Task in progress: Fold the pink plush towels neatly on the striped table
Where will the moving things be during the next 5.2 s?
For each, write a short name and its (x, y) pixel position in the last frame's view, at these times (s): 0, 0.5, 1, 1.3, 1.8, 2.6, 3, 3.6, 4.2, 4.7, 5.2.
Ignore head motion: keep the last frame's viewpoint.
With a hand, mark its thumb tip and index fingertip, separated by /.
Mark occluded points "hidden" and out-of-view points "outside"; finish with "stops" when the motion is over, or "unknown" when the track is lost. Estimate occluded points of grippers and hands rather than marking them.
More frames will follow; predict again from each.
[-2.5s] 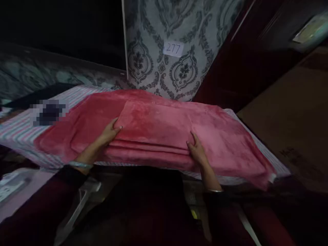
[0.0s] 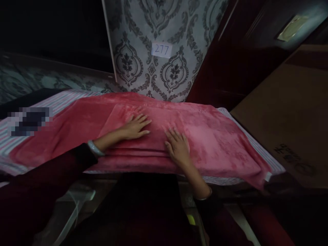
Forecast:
left hand: (149, 131)/(150, 121) (142, 142)/(144, 129) (136, 139)/(140, 129) (126, 137)/(127, 127) (125, 140)/(127, 130) (145, 117)/(144, 108) (145, 121)/(144, 113) (143, 122)/(144, 113) (146, 146)/(149, 132) (145, 156)/(147, 143) (128, 144)/(131, 135)
right hand: (166, 142)/(163, 132) (158, 155)/(157, 142) (157, 151)/(154, 142) (128, 143)/(131, 130) (132, 156)/(136, 140) (154, 119)/(155, 110) (152, 124)/(153, 118) (161, 140)/(161, 132) (154, 142)/(153, 131) (154, 154)/(153, 143) (172, 151)/(168, 142)

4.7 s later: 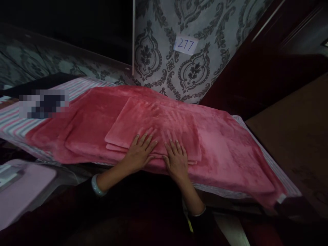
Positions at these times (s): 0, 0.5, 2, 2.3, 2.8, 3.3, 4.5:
left hand: (154, 155)/(157, 142) (139, 141)/(143, 131) (130, 106)/(127, 99) (148, 105)/(148, 98) (149, 111)/(149, 104) (149, 109)/(149, 102) (150, 131)/(152, 118)
right hand: (164, 154)/(163, 142) (183, 155)/(179, 144) (189, 130)/(194, 125) (153, 120)/(154, 110) (148, 125)/(150, 116) (160, 144)/(159, 135) (173, 132)/(175, 124)

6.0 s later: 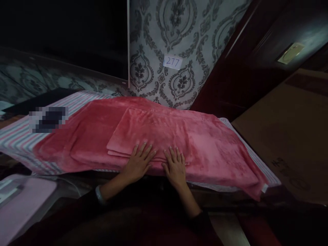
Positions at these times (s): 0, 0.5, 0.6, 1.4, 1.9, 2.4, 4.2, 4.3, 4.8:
left hand: (150, 163)/(156, 153) (120, 137)/(116, 129) (120, 137)/(115, 130) (122, 147)/(118, 133) (124, 141)/(119, 126) (137, 148)/(135, 135) (176, 137)/(182, 138) (179, 137)/(186, 139) (173, 137)/(175, 137)
right hand: (164, 162)/(163, 151) (161, 146)/(159, 138) (150, 141)/(147, 133) unknown

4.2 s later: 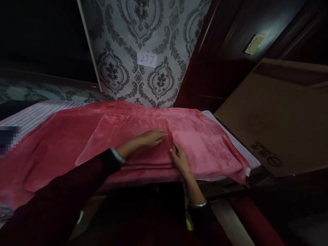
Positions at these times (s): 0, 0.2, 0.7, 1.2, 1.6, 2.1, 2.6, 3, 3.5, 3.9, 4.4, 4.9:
left hand: (160, 141)/(167, 141) (164, 140)/(171, 141) (158, 141)/(160, 140) (157, 137)/(156, 135) (153, 132)/(152, 132) (152, 129)/(150, 130) (152, 130)/(150, 130) (152, 130)/(150, 131) (153, 130)/(152, 131) (155, 133)/(154, 131) (156, 134)/(156, 133) (158, 136)/(158, 134)
right hand: (169, 149)/(169, 142) (166, 156)/(167, 144) (171, 138)/(169, 133) (165, 123)/(164, 124) (166, 126)/(166, 125) (165, 127)/(165, 124) (164, 125)/(162, 125) (160, 124)/(158, 125) (160, 125)/(159, 124) (163, 135)/(163, 136) (164, 146)/(162, 144) (165, 160)/(168, 154)

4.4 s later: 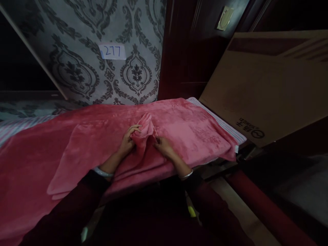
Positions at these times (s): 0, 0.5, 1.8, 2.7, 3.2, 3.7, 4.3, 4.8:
small folded pink plush towel: (109, 149) (108, 150) (109, 150) (118, 149) stops
left hand: (140, 136)/(140, 134) (142, 138)/(142, 135) (150, 144)/(150, 129) (106, 128)/(102, 122) (104, 130)/(102, 125) (91, 155)/(93, 144) (104, 178)/(107, 162) (120, 185)/(123, 165)
right hand: (153, 145)/(151, 144) (156, 160)/(158, 153) (164, 158)/(161, 158) (139, 124)/(144, 120) (143, 124)/(147, 121) (148, 147)/(151, 136) (149, 166)/(146, 153) (141, 172)/(135, 159)

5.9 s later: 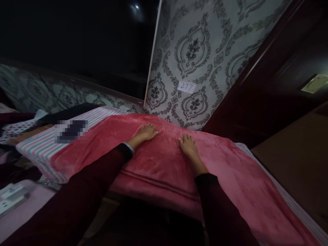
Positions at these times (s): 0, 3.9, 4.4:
right hand: (180, 138)/(183, 134) (201, 164)/(199, 162) (199, 145)/(194, 141)

